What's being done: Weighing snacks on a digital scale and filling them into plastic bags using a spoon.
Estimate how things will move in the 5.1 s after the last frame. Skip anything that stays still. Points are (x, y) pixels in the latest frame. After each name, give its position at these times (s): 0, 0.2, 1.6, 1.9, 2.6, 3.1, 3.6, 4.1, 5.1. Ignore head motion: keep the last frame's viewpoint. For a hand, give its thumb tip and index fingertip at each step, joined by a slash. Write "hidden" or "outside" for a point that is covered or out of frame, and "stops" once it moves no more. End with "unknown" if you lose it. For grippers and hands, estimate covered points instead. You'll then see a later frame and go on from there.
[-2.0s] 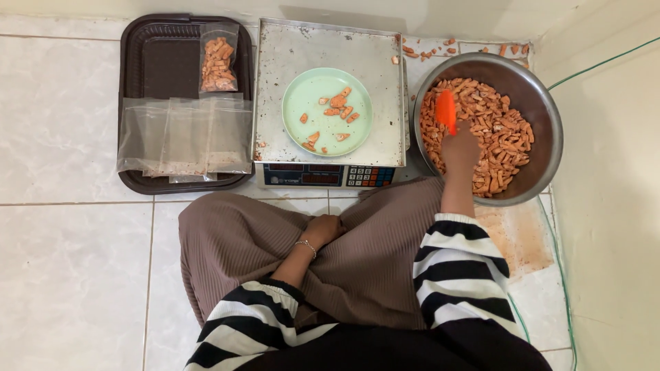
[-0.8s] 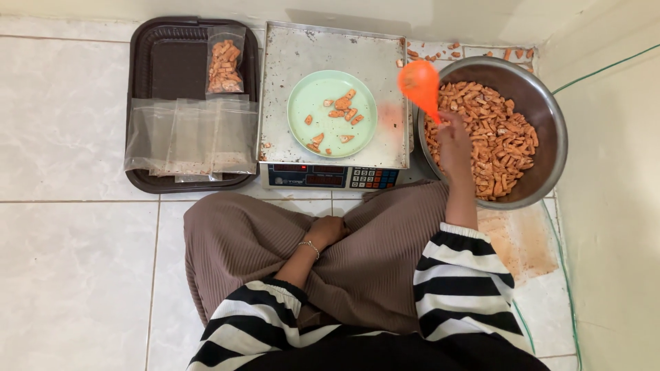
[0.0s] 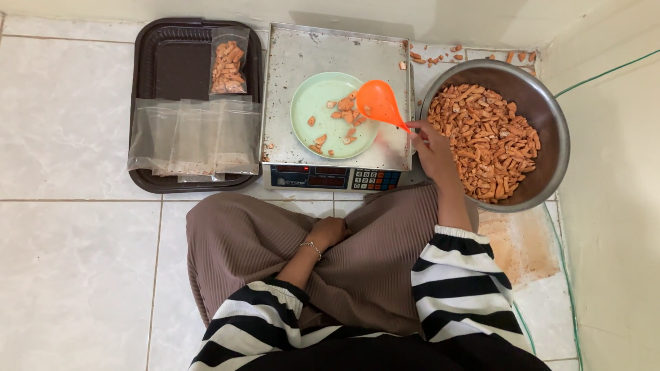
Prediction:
orange plastic spoon: (383, 106) (385, 103) (449, 116) (444, 122) (458, 117) (397, 105) (456, 104) (443, 117) (440, 121)
right hand: (415, 133)/(407, 125) (416, 131)/(408, 123) (466, 135)/(464, 132) (460, 138)/(457, 138) (472, 140)/(468, 137) (419, 138)/(419, 121) (456, 129)/(466, 119) (450, 136)/(455, 128) (456, 141)/(454, 136)

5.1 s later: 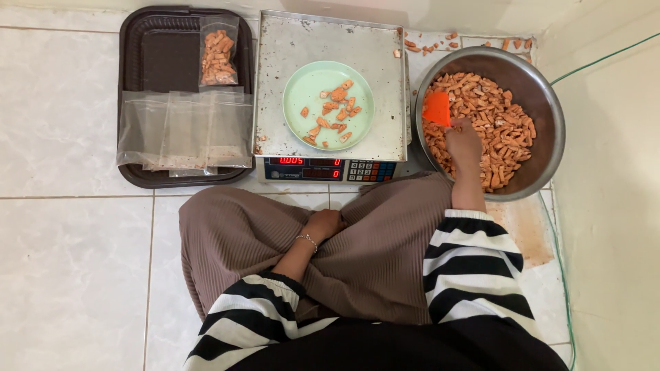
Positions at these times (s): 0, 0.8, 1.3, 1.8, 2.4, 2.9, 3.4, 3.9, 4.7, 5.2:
orange plastic spoon: (438, 110) (449, 92) (385, 94) (398, 83) (440, 108) (456, 113) (422, 90) (396, 96) (444, 112) (440, 115)
right hand: (454, 130)/(452, 125) (466, 121)/(458, 115) (416, 122)/(410, 109) (416, 117)/(418, 113) (452, 130)/(453, 124) (468, 133)/(466, 129) (444, 121)/(438, 116) (425, 125)/(419, 118) (453, 133)/(459, 121) (456, 131)/(456, 130)

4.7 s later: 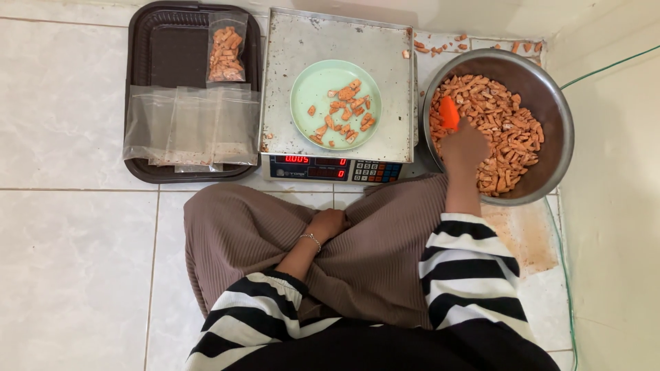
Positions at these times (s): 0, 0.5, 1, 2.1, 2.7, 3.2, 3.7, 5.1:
orange plastic spoon: (450, 114) (445, 117) (464, 110) (454, 103) (450, 118) (427, 82) (461, 109) (451, 77)
right hand: (457, 135)/(464, 124) (461, 133)/(461, 133) (477, 134)/(473, 132) (452, 138)/(467, 125) (460, 136)/(457, 138) (450, 119)/(444, 111) (465, 133)/(470, 128) (452, 110)/(457, 100)

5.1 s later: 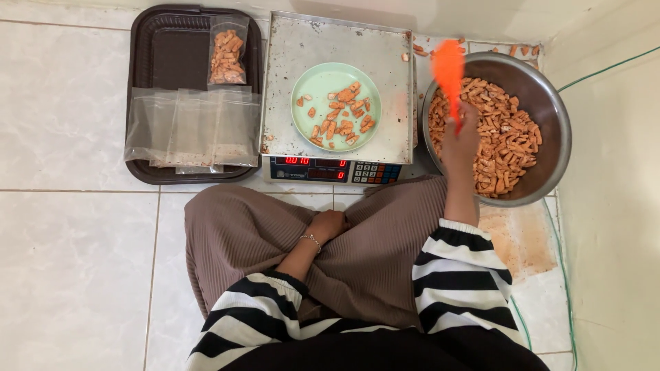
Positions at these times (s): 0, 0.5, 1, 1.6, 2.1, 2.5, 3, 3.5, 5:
orange plastic spoon: (451, 79) (444, 114) (444, 113) (398, 100) (448, 114) (440, 112) (443, 115) (441, 107) (449, 101)
right hand: (452, 113)/(457, 102) (456, 133)/(456, 130) (459, 135)/(456, 132) (422, 136)/(421, 119) (458, 135)/(461, 131) (451, 133)/(452, 128) (454, 135)/(455, 132) (452, 126)/(454, 121) (465, 121)/(463, 116)

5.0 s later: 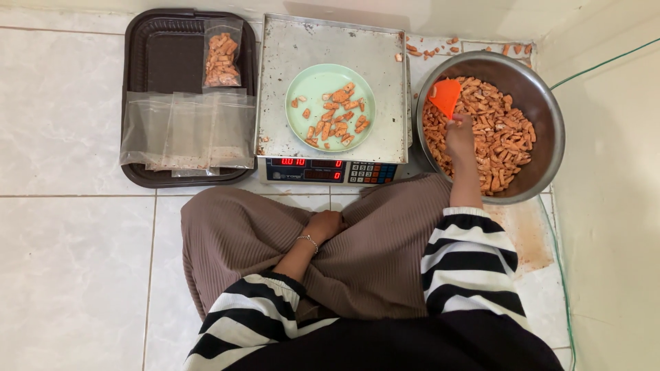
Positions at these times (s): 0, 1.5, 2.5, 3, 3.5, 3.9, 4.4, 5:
orange plastic spoon: (445, 98) (440, 110) (397, 87) (442, 113) (440, 111) (459, 108) (409, 89) (395, 92)
right hand: (462, 118)/(460, 113) (452, 130)/(451, 121) (429, 123)/(418, 109) (455, 134)/(456, 127) (453, 129)/(452, 124) (471, 135)/(465, 124) (440, 125)/(430, 109) (426, 125)/(416, 111)

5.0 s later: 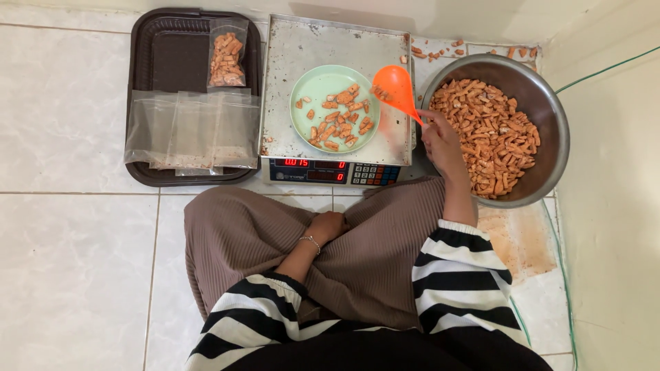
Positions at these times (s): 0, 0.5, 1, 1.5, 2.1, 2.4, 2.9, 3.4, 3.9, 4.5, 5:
orange plastic spoon: (397, 94) (387, 97) (389, 97) (385, 96) (453, 122) (443, 122) (445, 113) (416, 91) (442, 121) (440, 117) (453, 99)
right hand: (427, 126)/(418, 112) (419, 127)/(411, 117) (421, 126)/(414, 114) (416, 130)/(411, 113) (460, 141)/(467, 137) (454, 138)/(457, 138) (464, 136)/(459, 135) (442, 123)/(437, 116) (456, 143)/(457, 136) (457, 139)/(454, 133) (470, 130)/(466, 121)

